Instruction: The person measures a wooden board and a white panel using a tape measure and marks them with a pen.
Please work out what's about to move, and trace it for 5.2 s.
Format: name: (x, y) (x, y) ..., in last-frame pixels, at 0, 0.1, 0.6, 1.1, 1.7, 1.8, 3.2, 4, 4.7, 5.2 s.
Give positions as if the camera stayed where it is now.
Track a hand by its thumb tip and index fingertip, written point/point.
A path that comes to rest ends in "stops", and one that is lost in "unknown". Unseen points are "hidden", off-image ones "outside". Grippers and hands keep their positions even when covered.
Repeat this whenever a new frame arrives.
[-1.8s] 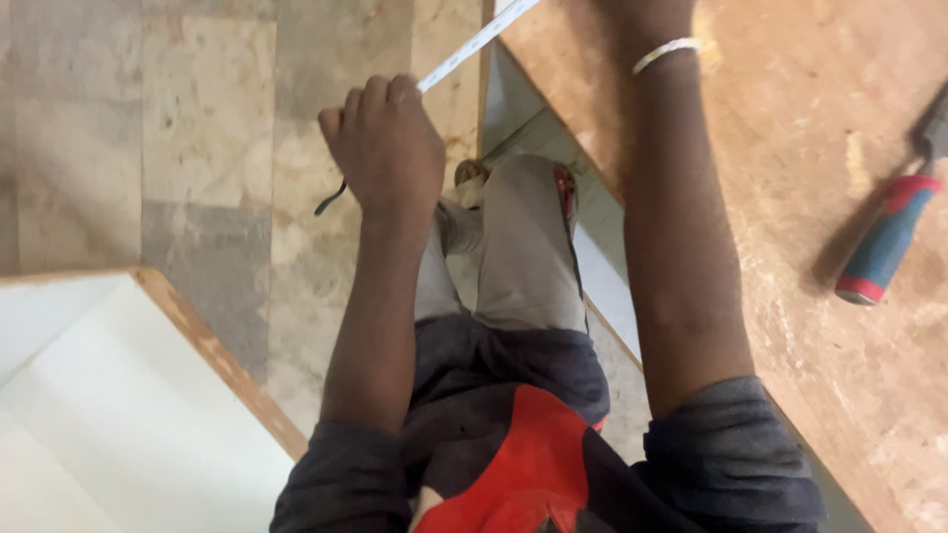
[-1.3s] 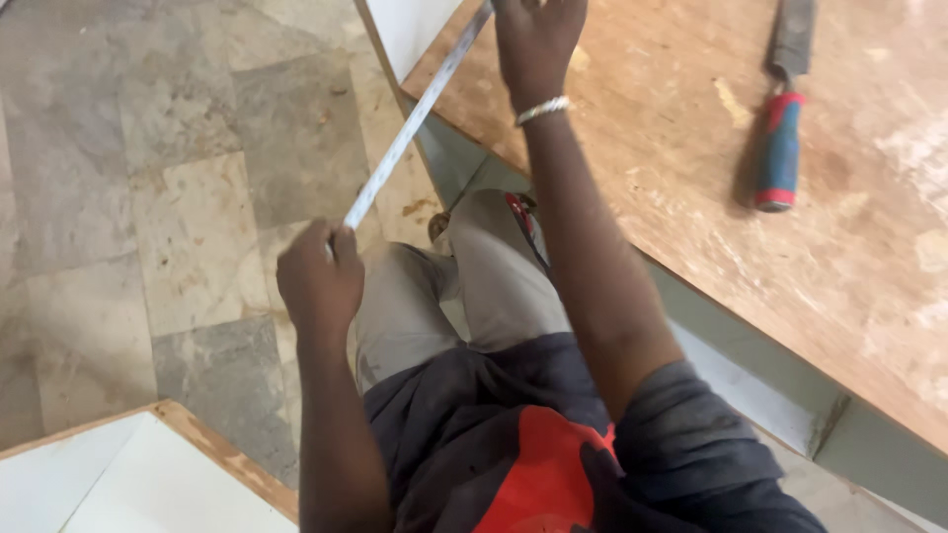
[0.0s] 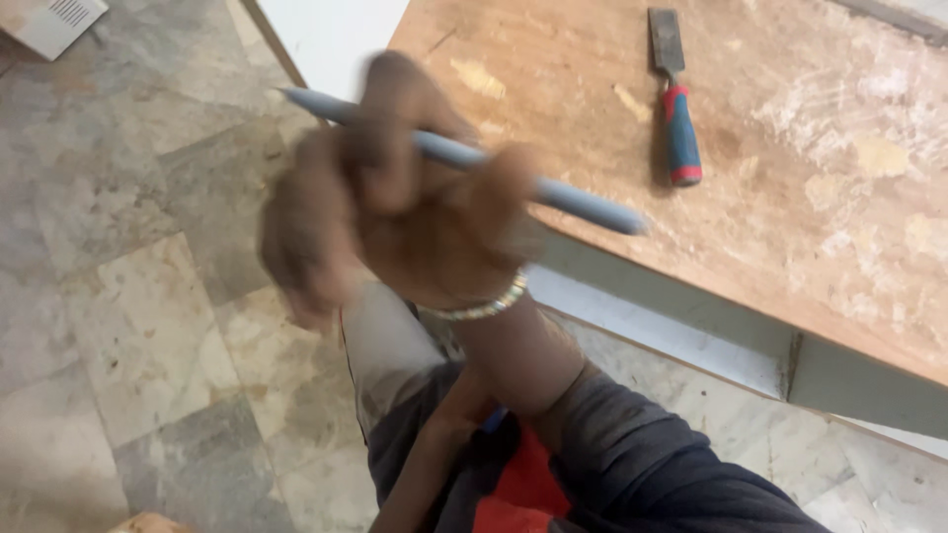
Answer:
blue and white tape measure: (493, 419) (495, 412) (441, 323) (136, 330) outside outside outside outside outside outside
grey-blue pen: (462, 157) (574, 96) hidden hidden outside outside outside outside outside outside
left hand: (504, 388)/(517, 365) (516, 366)/(532, 370) (408, 246)/(461, 258) (80, 250)/(162, 246) outside outside outside outside outside outside
right hand: (507, 152)/(381, 197) (649, 119)/(540, 140) outside outside outside outside outside outside/(326, 5) outside outside

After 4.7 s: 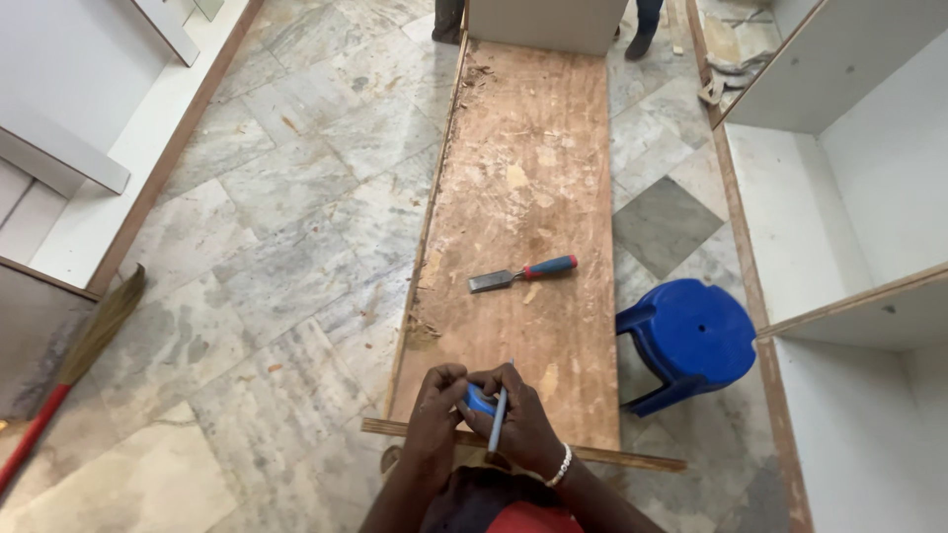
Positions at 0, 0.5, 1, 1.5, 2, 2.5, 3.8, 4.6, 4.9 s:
blue and white tape measure: (480, 400) (520, 415) (503, 421) (506, 432) (514, 430) (518, 439) (505, 426) stops
grey-blue pen: (501, 409) (532, 416) (504, 418) (509, 426) (524, 425) (527, 427) (529, 425) (509, 426) (510, 427)
left hand: (449, 383)/(454, 372) (484, 411)/(474, 400) (378, 379)/(372, 393) (392, 402)/(379, 417) (388, 418)/(380, 437) (372, 428)/(379, 429) (391, 453)/(395, 454) (392, 440)/(396, 434) (393, 442)/(397, 437)
right hand: (466, 412)/(485, 396) (504, 416)/(523, 407) (500, 418)/(504, 416) (510, 428)/(511, 428) (516, 430)/(520, 429) (513, 438)/(520, 437) (526, 430)/(528, 428) (508, 431)/(513, 430) (508, 435)/(514, 432)

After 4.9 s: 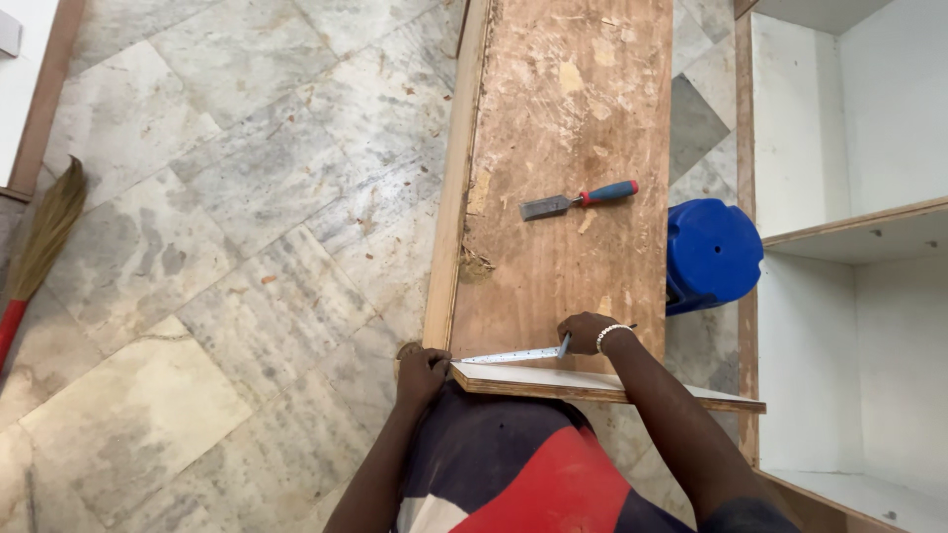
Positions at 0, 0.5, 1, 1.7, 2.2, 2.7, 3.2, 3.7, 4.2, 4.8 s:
blue and white tape measure: (567, 348) (572, 349) (576, 350) (604, 356) (678, 366) (674, 365) (682, 358) (690, 360) (691, 358) (744, 370)
grey-blue pen: (566, 343) (564, 342) (561, 341) (579, 342) (653, 348) (649, 348) (662, 341) (667, 342) hidden hidden
left hand: (445, 361)/(446, 356) (443, 359)/(445, 355) (441, 358)/(443, 352) (434, 367)/(438, 366) (423, 346)/(439, 328) (602, 330)/(583, 321) (609, 360)/(593, 356) (644, 362)/(607, 358) (687, 357)/(629, 359) (720, 385)/(687, 390)
right hand: (565, 351)/(569, 348) (565, 352)/(567, 351) (566, 353)/(567, 352) (586, 360)/(589, 359) (659, 371)/(653, 361) (660, 371)/(650, 361) (665, 364)/(655, 355) (673, 366)/(661, 357) (704, 366)/(667, 360) (736, 368)/(723, 374)

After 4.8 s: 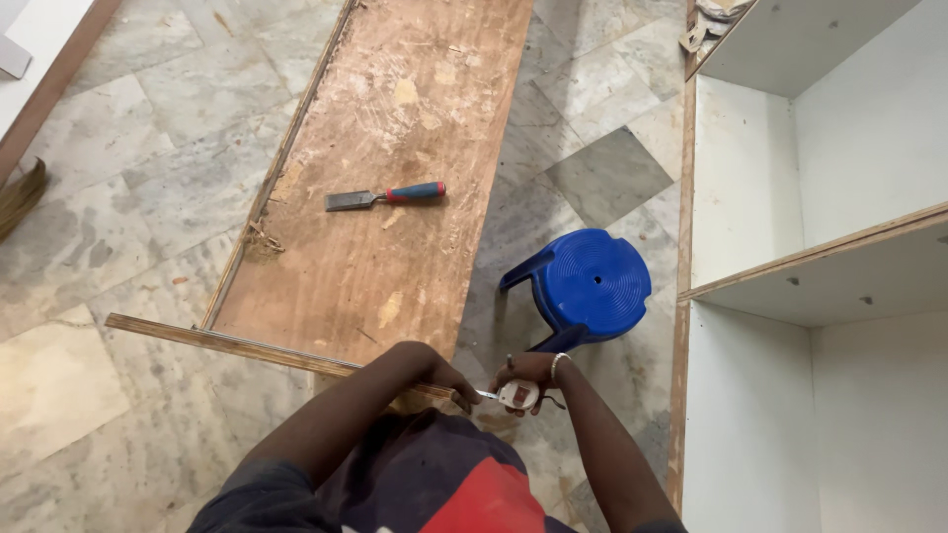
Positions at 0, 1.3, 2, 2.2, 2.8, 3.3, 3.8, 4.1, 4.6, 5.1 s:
blue and white tape measure: (517, 394) (498, 378) (512, 381) (512, 382) (528, 370) (517, 378) (513, 374) (513, 370) stops
grey-blue pen: hidden hidden (510, 373) (513, 374) (531, 357) (519, 365) (517, 365) (516, 363) (511, 356) (508, 361)
left hand: (474, 403)/(465, 411) (515, 415)/(478, 409) (518, 402)/(483, 392) (515, 405)/(481, 399) (465, 344)/(436, 340) (466, 362)/(445, 358) (458, 368)/(442, 365) (452, 369)/(441, 365) (446, 351)/(439, 343) (454, 354)/(441, 344)
right hand: (495, 386)/(492, 395) (488, 382)/(472, 379) (507, 392)/(489, 389) (508, 391)/(490, 388) (524, 375)/(507, 372) (518, 379)/(503, 378) (517, 379)/(502, 371) (514, 375)/(501, 370) stops

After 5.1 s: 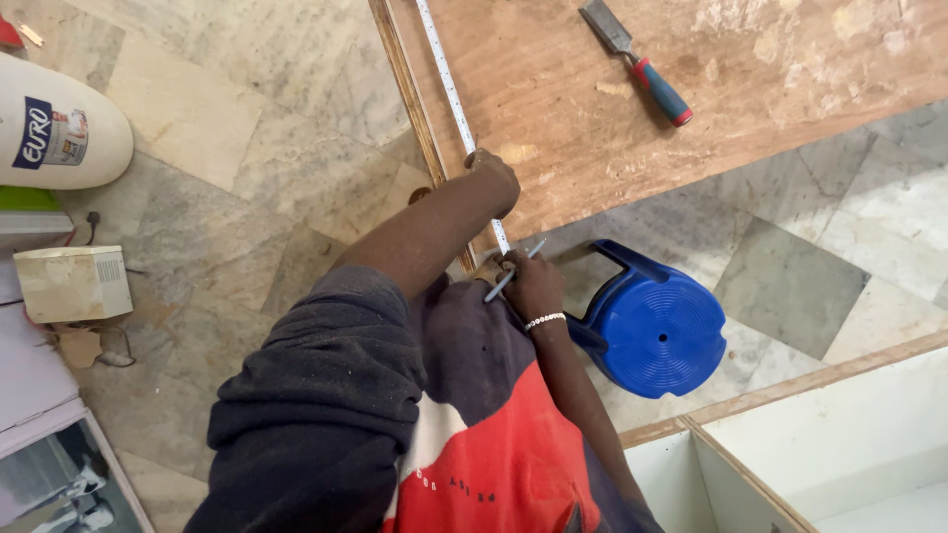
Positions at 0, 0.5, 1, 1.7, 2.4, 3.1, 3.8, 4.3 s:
blue and white tape measure: (508, 274) (506, 260) (506, 256) (506, 255) (510, 261) (512, 265) (511, 265) (514, 279)
left hand: (492, 213)/(495, 196) (492, 193)/(492, 180) (490, 187)/(489, 178) (495, 193)/(495, 183) (490, 187)/(487, 177) (493, 189)/(487, 179) (496, 191)/(490, 182) (495, 191)/(491, 187)
right hand: (503, 278)/(503, 261) (505, 263)/(506, 245) (507, 263)/(509, 245) (507, 258)/(505, 241) (506, 268)/(507, 253) (510, 272)/(509, 254) (509, 272)/(508, 254) (514, 286)/(511, 268)

